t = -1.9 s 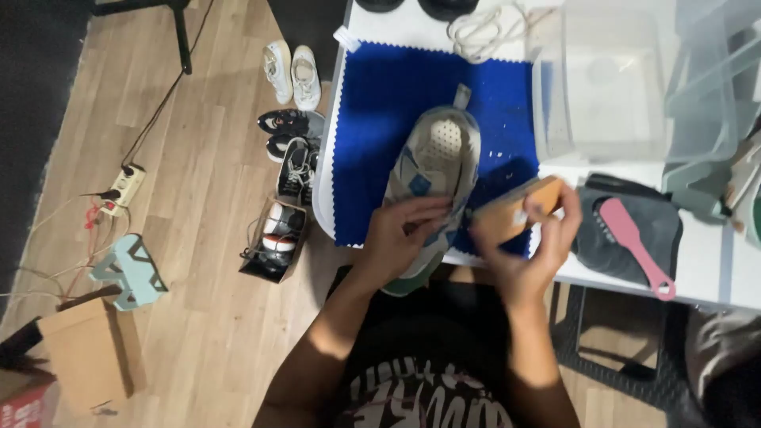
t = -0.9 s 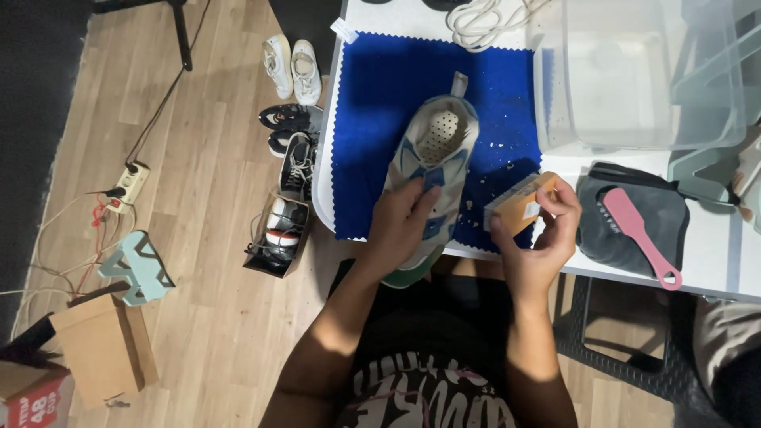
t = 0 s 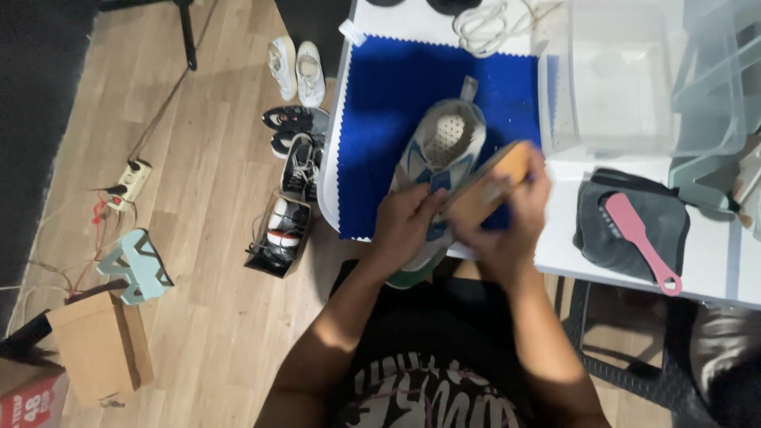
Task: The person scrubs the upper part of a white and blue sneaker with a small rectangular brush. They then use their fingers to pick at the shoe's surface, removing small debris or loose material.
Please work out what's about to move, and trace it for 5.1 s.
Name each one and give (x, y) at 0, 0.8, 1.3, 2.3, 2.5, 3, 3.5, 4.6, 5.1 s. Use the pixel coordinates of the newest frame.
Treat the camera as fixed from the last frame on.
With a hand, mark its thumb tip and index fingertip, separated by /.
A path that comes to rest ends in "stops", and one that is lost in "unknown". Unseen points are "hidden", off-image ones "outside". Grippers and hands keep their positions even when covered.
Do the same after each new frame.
rectangular wooden brush: (489, 188) (473, 189) (512, 191) (472, 194) (491, 173) (503, 180) (490, 194) (512, 172) (466, 194)
right hand: (447, 216)/(496, 183) (436, 219)/(473, 181) (475, 203)/(528, 185) (438, 217)/(476, 186) (458, 203)/(498, 166) (455, 202)/(508, 173) (453, 213)/(504, 189) (483, 194)/(522, 166) (432, 228)/(468, 190)

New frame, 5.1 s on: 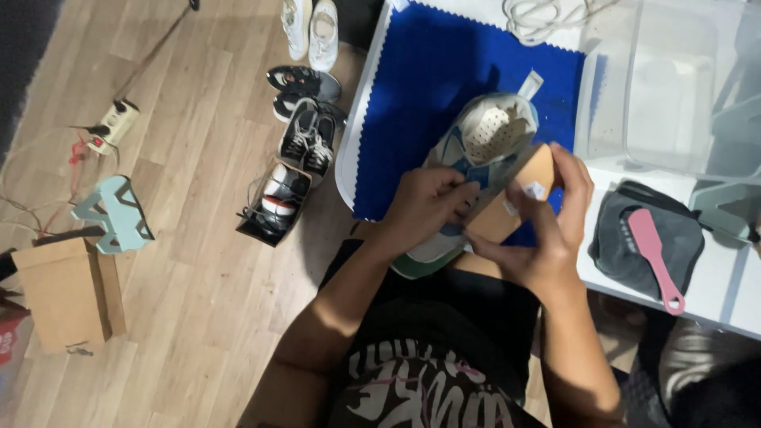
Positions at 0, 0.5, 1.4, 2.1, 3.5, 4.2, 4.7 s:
rectangular wooden brush: (511, 195) (538, 175) (585, 198) (571, 235) (504, 229) stops
left hand: (477, 186)/(465, 206) (476, 184)/(471, 200) (474, 189)/(473, 205) (468, 200)/(470, 195) (478, 216)/(467, 212) (472, 201)/(463, 203) (476, 213)/(467, 213)
right hand: (467, 225)/(515, 191) (489, 196)/(540, 168) (537, 208)/(596, 194) (533, 240)/(587, 227) (470, 244)/(513, 222) stops

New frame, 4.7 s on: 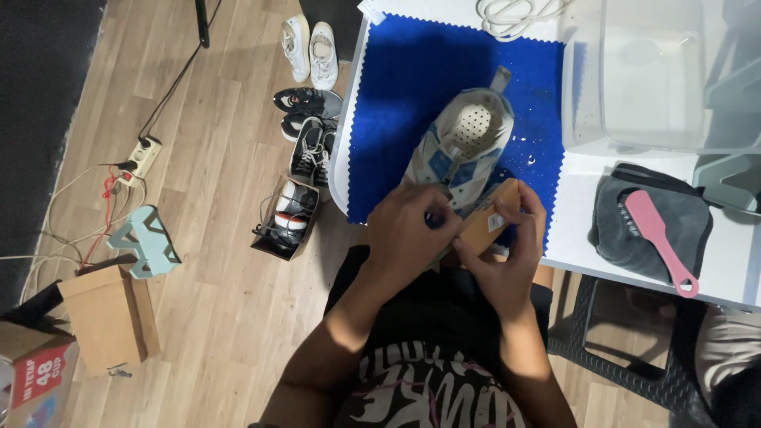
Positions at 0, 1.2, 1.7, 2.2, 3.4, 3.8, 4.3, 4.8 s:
white and blue unlaced sneaker: (452, 175) (454, 177) (440, 179) (442, 182) (457, 179) (448, 172) (425, 168) (421, 183)
rectangular wooden brush: (489, 219) (493, 219) (590, 227) (568, 219) (574, 225) (533, 222) (533, 231) (506, 218)
left hand: (453, 205)/(446, 205) (449, 195)/(443, 205) (515, 202)/(522, 186) (406, 196)/(423, 205) (473, 206)/(440, 183) (466, 198)/(460, 186) (428, 186)/(429, 171) (451, 206)/(454, 180)
right hand: (452, 239)/(495, 208) (455, 239)/(500, 209) (556, 244)/(609, 226) (537, 234)/(586, 219) (538, 238)/(596, 219) (489, 249)/(556, 207) (487, 261)/(562, 215) (468, 239)/(535, 207)

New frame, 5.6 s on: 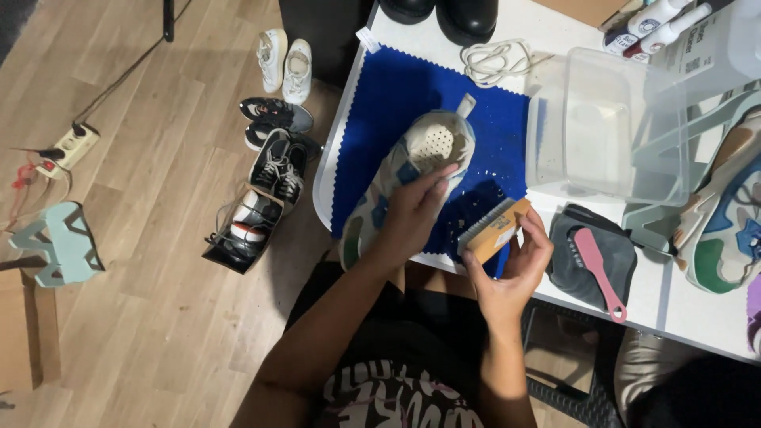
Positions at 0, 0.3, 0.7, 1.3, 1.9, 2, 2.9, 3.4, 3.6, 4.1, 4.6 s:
rectangular wooden brush: (495, 229) (487, 204) (473, 182) (492, 196) (504, 177) (506, 177) (503, 199) (506, 199) (470, 197) (502, 195) (522, 192)
left hand: (445, 180)/(459, 162) (444, 162)/(461, 163) (439, 156)/(460, 158) (443, 183)/(456, 171) (439, 159)/(451, 171) (437, 157)/(450, 168) (442, 182)/(462, 169) (440, 190)/(451, 168) (436, 185)/(456, 167) (440, 186)/(450, 169) (440, 191)/(451, 172)
right hand: (461, 249)/(523, 223) (453, 226)/(515, 200) (435, 197)/(494, 171) (450, 210)/(505, 189) (462, 186)/(515, 166) (459, 190)/(519, 163) (463, 211)/(513, 187) (469, 210)/(517, 189) (434, 213)/(478, 190) (460, 209)/(505, 183) (475, 198)/(530, 185)

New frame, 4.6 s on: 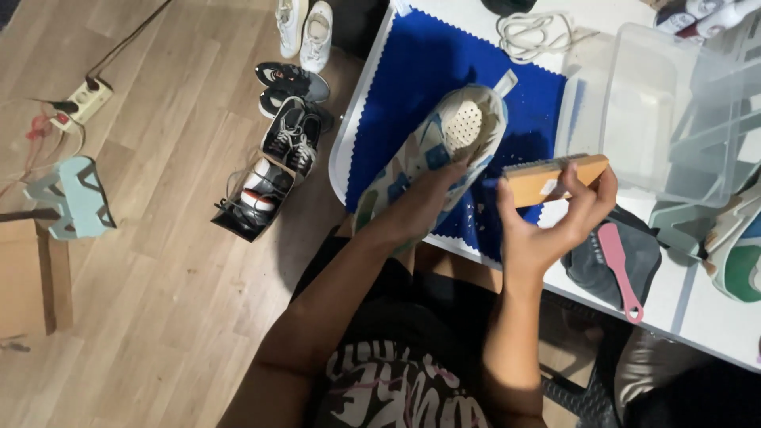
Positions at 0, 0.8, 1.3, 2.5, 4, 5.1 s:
white and blue unlaced sneaker: (432, 163) (435, 159) (436, 158) (438, 160) (449, 162) (452, 163)
rectangular wooden brush: (554, 180) (502, 171) (537, 178) (533, 175) (561, 216) (569, 217)
left hand: (465, 170)/(478, 151) (490, 153)/(493, 146) (461, 160)/(483, 160) (470, 156)/(491, 153) (476, 167)/(475, 148) (471, 176)/(469, 183)
right hand: (502, 181)/(564, 172) (460, 176)/(511, 160) (490, 184)/(553, 168) (502, 166)/(541, 169) (518, 222)/(581, 213) (521, 222)/(589, 210)

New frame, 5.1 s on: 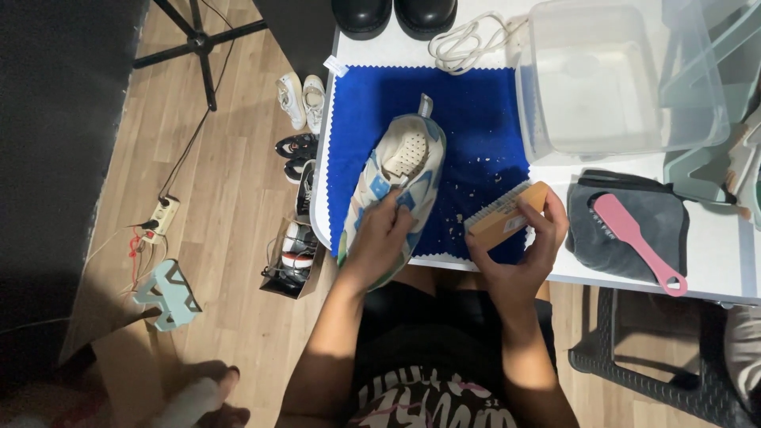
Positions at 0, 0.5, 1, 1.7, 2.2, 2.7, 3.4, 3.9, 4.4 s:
rectangular wooden brush: (508, 215) (510, 216) (508, 220) (506, 217) (495, 217) (486, 219) (492, 220) (491, 220) (486, 222)
left hand: (410, 204)/(418, 208) (416, 202)/(409, 201) (409, 195)/(404, 206) (407, 202)/(407, 203) (414, 202)/(409, 198) (413, 195)/(410, 202) (407, 205)/(416, 196) (402, 201)/(416, 193) (416, 215)/(424, 191)
right hand: (466, 232)/(523, 203) (470, 235)/(526, 206) (467, 242)/(527, 210) (467, 239)/(525, 206) (457, 240)/(510, 207) (451, 239)/(501, 207) (456, 239)/(506, 209) (454, 242)/(505, 209) (449, 244)/(499, 209)

